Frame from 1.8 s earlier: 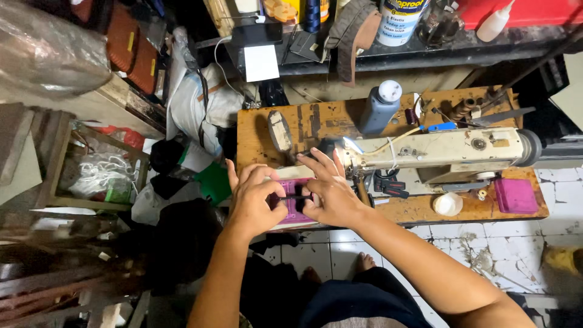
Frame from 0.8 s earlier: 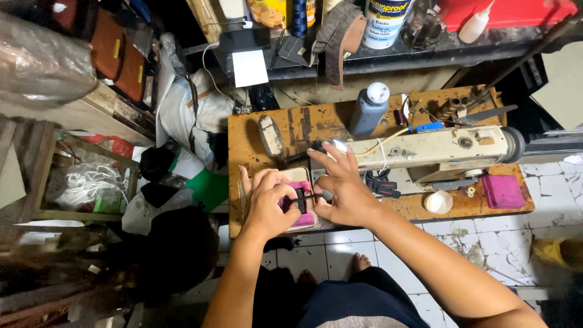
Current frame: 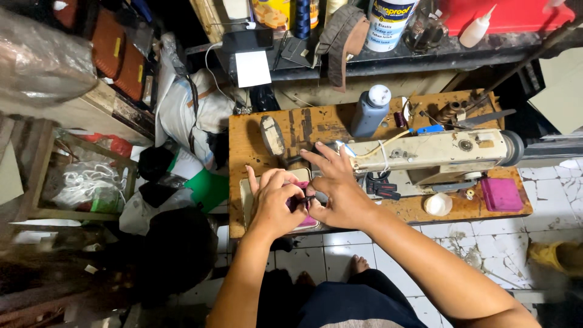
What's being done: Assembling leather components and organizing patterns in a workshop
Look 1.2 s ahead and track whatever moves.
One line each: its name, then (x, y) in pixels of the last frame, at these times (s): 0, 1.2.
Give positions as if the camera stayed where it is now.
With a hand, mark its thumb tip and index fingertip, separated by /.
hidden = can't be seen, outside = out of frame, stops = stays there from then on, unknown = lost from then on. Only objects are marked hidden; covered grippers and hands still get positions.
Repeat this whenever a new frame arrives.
black leather tab with red mark: (303, 200) (324, 188)
left hand: (302, 208)/(300, 202) (317, 189)/(314, 184)
right hand: (315, 205)/(314, 197) (328, 203)/(329, 190)

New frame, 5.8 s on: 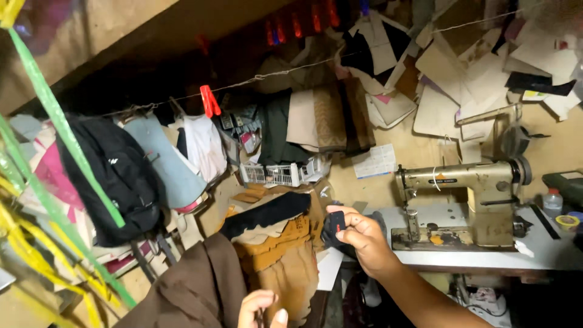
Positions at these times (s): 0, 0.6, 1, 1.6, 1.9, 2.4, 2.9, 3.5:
black leather tab with red mark: (336, 223) (332, 157) (341, 137) (322, 111) (304, 84) (279, 60) (273, 54) (273, 52)
red clothespin: (269, 34) (269, 34) (274, 28) (282, 20) (272, 11) (265, 27) (267, 35) (267, 36)
left hand: (282, 309)/(272, 301) (281, 103)/(264, 80) (282, 48)/(260, 15) (291, 27)/(279, 8) (276, 15)/outside (259, 17)/(262, 15) (260, 19)/(262, 33) (261, 20)/(265, 29)
right hand: (339, 235)/(335, 232) (335, 162)/(332, 162) (343, 143)/(341, 142) (324, 117)/(325, 118) (307, 89)/(306, 89) (283, 69)/(286, 67) (276, 63)/(278, 59) (275, 58)/(276, 57)

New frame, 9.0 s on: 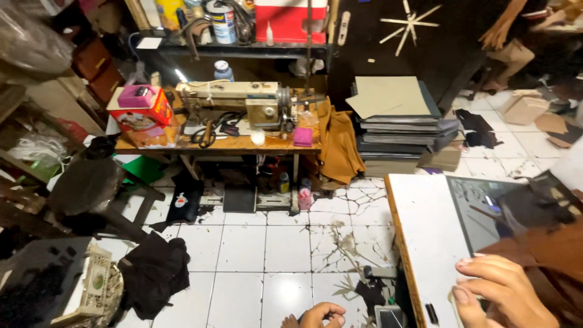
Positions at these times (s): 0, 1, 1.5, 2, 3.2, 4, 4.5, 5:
black leather tab with red mark: hidden hidden hidden (236, 142) (129, 79) (132, 64) (124, 61) (133, 64)
right hand: (460, 286)/(461, 283) (229, 159)/(231, 154) (238, 146)/(240, 138) (237, 145)/(240, 143) (132, 78)/(136, 84) (136, 67)/(131, 72) (139, 70)/(135, 73) (134, 67)/(135, 70)

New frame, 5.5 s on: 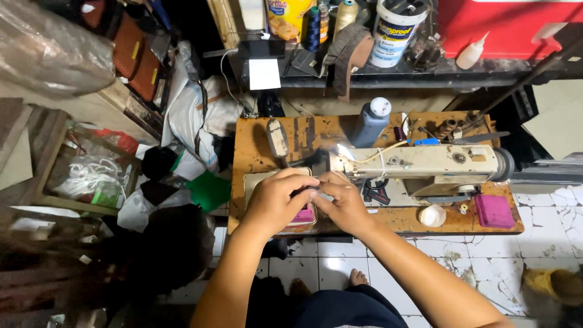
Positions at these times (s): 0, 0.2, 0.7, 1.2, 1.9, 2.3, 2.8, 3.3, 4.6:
black leather tab with red mark: (312, 189) (309, 191) (307, 191) (307, 190) (292, 193) (300, 194) (310, 194) (308, 192) (300, 191)
left hand: (312, 192)/(319, 182) (310, 191)/(311, 187) (307, 191)/(308, 187) (304, 190)/(306, 187) (280, 194)/(280, 190) (288, 195)/(287, 192) (294, 196)/(294, 193) (293, 196)/(292, 193) (301, 198)/(298, 192)

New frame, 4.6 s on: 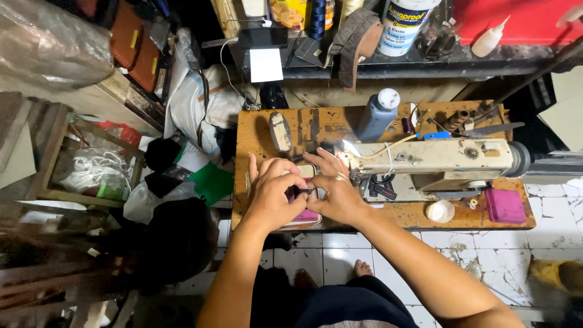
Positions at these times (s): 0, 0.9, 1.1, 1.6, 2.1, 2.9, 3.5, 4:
black leather tab with red mark: (303, 190) (292, 195) (291, 196) (304, 195) (313, 194) (316, 193) (315, 197) (313, 199)
left hand: (305, 198)/(301, 192) (281, 201)/(278, 196) (281, 203)/(278, 197) (295, 202)/(292, 197) (304, 201)/(301, 195) (310, 199)/(305, 194) (311, 200)/(306, 194) (320, 204)/(315, 197)
right hand: (309, 197)/(310, 191) (301, 202)/(302, 195) (303, 202)/(305, 195) (318, 202)/(319, 195) (324, 200)/(325, 193) (328, 198)/(331, 189) (325, 208)/(325, 199) (321, 220)/(325, 211)

